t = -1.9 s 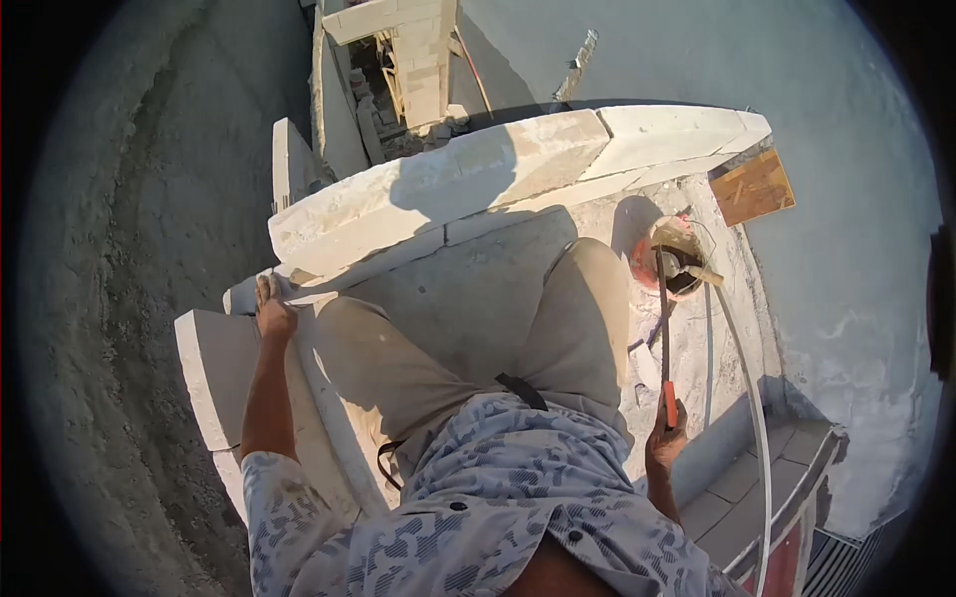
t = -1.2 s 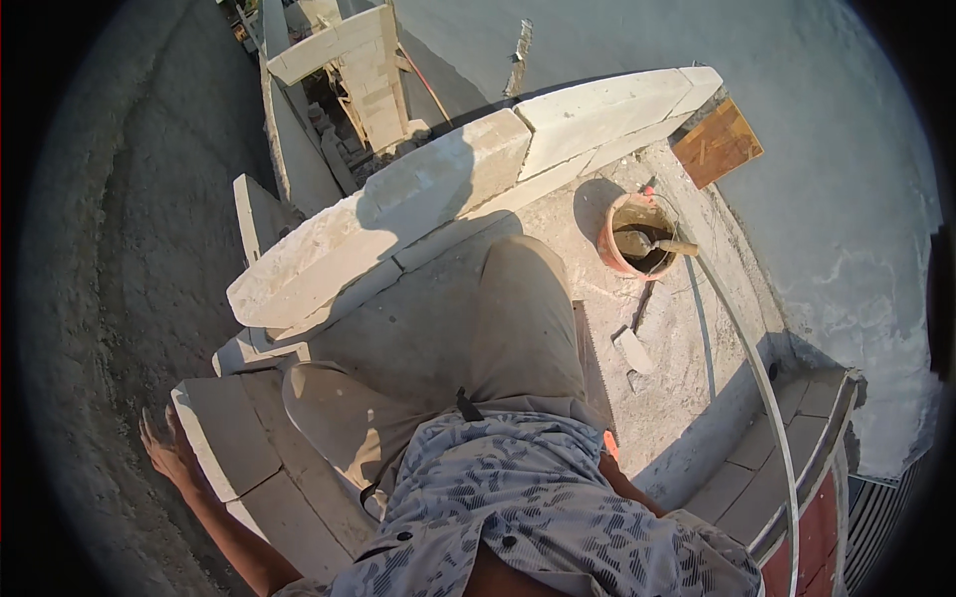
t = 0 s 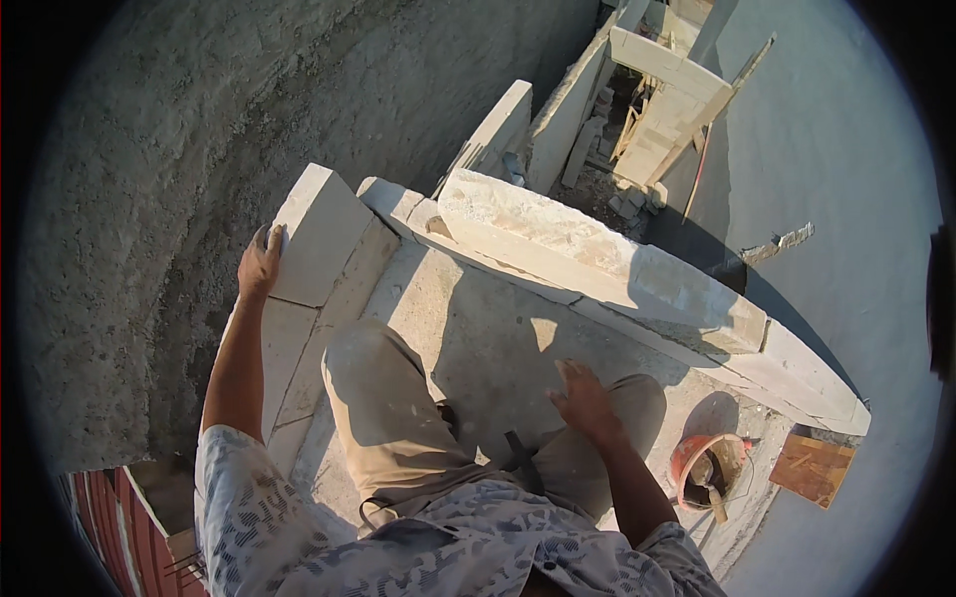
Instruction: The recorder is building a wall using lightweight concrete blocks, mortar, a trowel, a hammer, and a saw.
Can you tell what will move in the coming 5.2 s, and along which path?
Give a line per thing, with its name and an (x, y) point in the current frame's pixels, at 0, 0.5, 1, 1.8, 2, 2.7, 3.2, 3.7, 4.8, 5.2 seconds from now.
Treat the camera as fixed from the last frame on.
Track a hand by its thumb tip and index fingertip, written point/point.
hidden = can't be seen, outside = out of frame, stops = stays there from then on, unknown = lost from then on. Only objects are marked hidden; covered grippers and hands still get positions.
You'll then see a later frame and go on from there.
orange mortar bucket with trowel: (708, 472) (708, 472) (708, 472) (708, 472) (708, 472) (708, 472) (708, 472) (708, 472) (700, 444) (603, 390)
left hand: (278, 227)/(261, 230) (286, 227)/(271, 226) (281, 225)/(267, 223) (292, 229)/(282, 202) (298, 227)/(287, 205) (296, 236)/(286, 212) (292, 234)/(284, 212) (298, 241)/(282, 206) (287, 222)/(276, 194) (292, 221)/(281, 193)
right hand: (551, 392)/(564, 360) (466, 360)/(479, 309) (506, 410)/(510, 378) (397, 277)/(423, 235) (418, 234)/(430, 201) (410, 229)/(406, 210) (434, 345)/(440, 330) (526, 398)/(554, 374) (735, 441)/(725, 444) (665, 416)/(651, 418)

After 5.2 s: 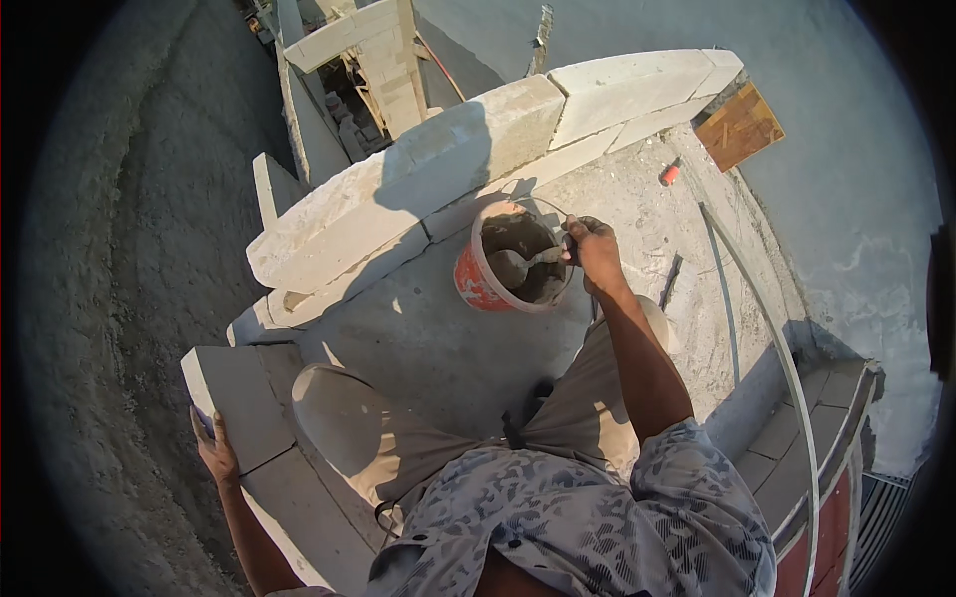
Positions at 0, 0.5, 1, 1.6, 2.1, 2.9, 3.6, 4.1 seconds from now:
orange mortar bucket with trowel: (514, 258) (454, 294) stops
notched white concrete block: hidden hidden (557, 520) (544, 525) hidden hidden (531, 533) (544, 537)
left hand: (216, 415)/(193, 409) (206, 412)/(185, 404) (200, 407)/(178, 401) (199, 407)/(175, 398) (218, 411)/(189, 407) (207, 414)/(184, 408) unknown
right hand: (568, 216)/(563, 230) (616, 307)/(624, 284) (600, 492)/(614, 494) (539, 515)/(570, 490) (566, 509)/(586, 485) (561, 511)/(573, 499) (544, 516)/(563, 514) (532, 522)/(567, 516)

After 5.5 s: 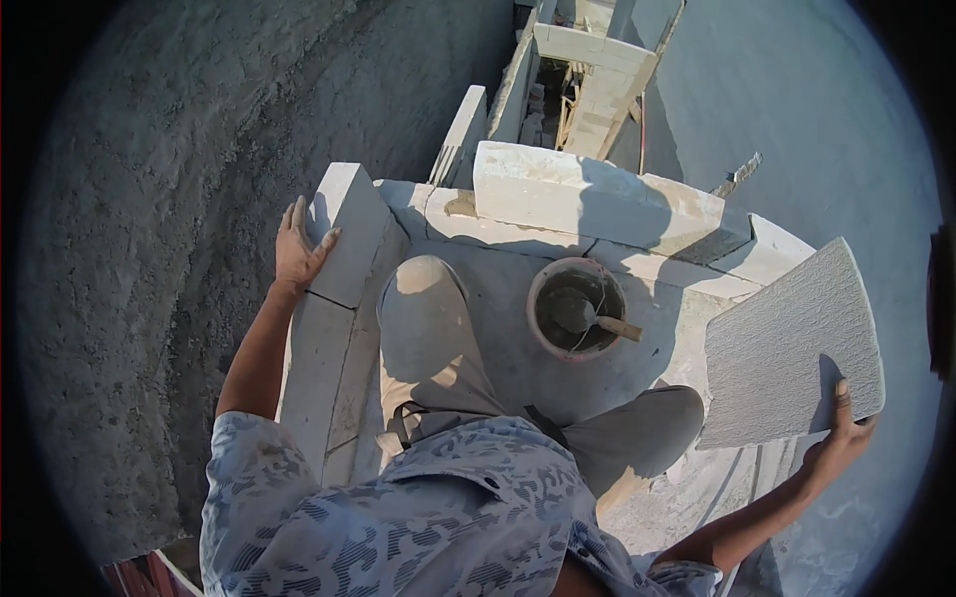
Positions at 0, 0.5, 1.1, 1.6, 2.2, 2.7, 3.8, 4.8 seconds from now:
notched white concrete block: (789, 352) (624, 273) (563, 208) (481, 36) (393, 107) (429, 162) (411, 165) (433, 170)
left hand: (340, 231)/(302, 198) (506, 331)/(529, 321) (428, 217)/(468, 165) (403, 66)/outside (358, 129)/(378, 79) (397, 178)/(412, 133) (343, 180)/(342, 177) (385, 221)/(376, 227)
right hand: (847, 381)/(864, 377) (697, 253)/(717, 241) (677, 208)/(672, 184) (634, 86)/(645, 91) (711, 250)/(740, 252) (606, 169)/(654, 153) (483, 189)/(471, 140) (496, 190)/(484, 143)

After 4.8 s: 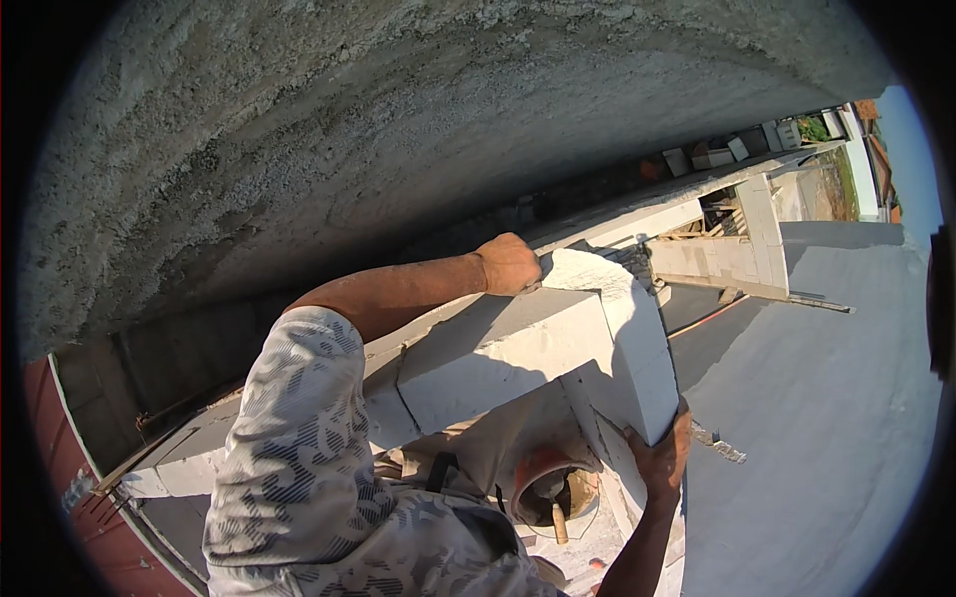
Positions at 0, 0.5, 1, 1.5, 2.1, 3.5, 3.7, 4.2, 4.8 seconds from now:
hand saw with orange handle: hidden hidden hidden hidden hidden (449, 495) (462, 500) outside (496, 546)
notched white concrete block: (624, 337) (623, 335) (626, 340) (660, 331) (707, 552) (533, 569) (544, 573) (528, 568) (545, 539)
left hand: (533, 284)/(518, 274) (541, 279)/(530, 272) (598, 250)/(567, 243) (525, 393)/(524, 291) (723, 554)/(732, 482) (521, 566)/(549, 558) (531, 573)/(558, 562) (513, 567)/(545, 564) (526, 542)/(556, 545)
right hand: (632, 434)/(673, 395) (633, 429)/(675, 394) (628, 418)/(683, 367) (666, 378)/(720, 338) outside/(698, 573) (404, 526)/(397, 530) (404, 544)/(398, 548) outside outside

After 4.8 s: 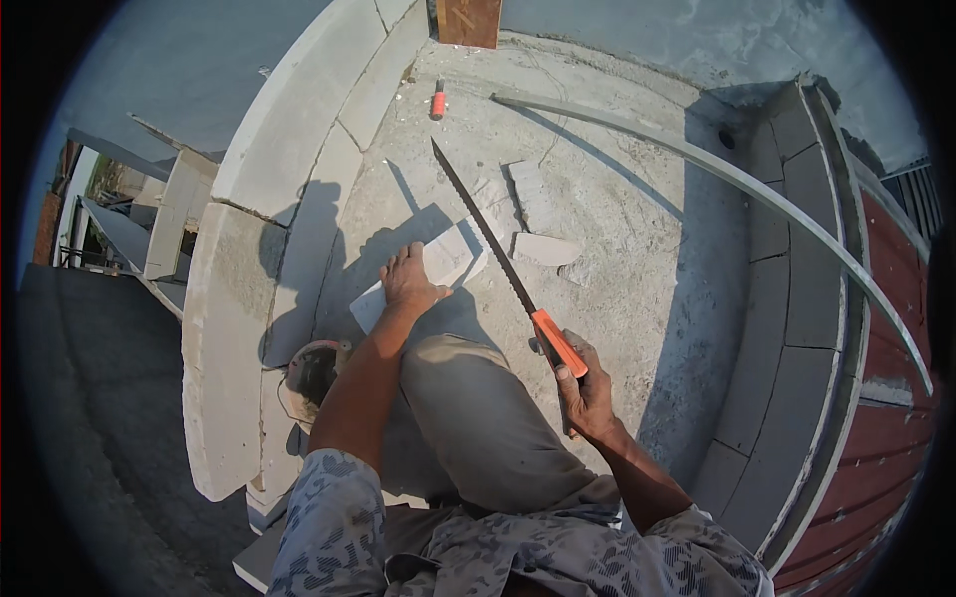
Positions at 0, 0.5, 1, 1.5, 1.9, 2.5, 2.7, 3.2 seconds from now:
hand saw with orange handle: (512, 278) (509, 286) (508, 283) (504, 276) (512, 283) (541, 309) (516, 269) (530, 304)
left hand: (447, 294)/(421, 248) (459, 238)/(435, 237) (452, 240)/(435, 244) (453, 237)/(434, 237) (473, 275)/(444, 238) (468, 271)/(443, 240) stops
right hand: (559, 367)/(569, 335) (544, 377)/(554, 344) (545, 384)/(555, 345) (540, 376)/(551, 335) (550, 384)/(560, 344) (585, 394)/(595, 355) (563, 367)/(570, 335) (578, 397)/(585, 359)

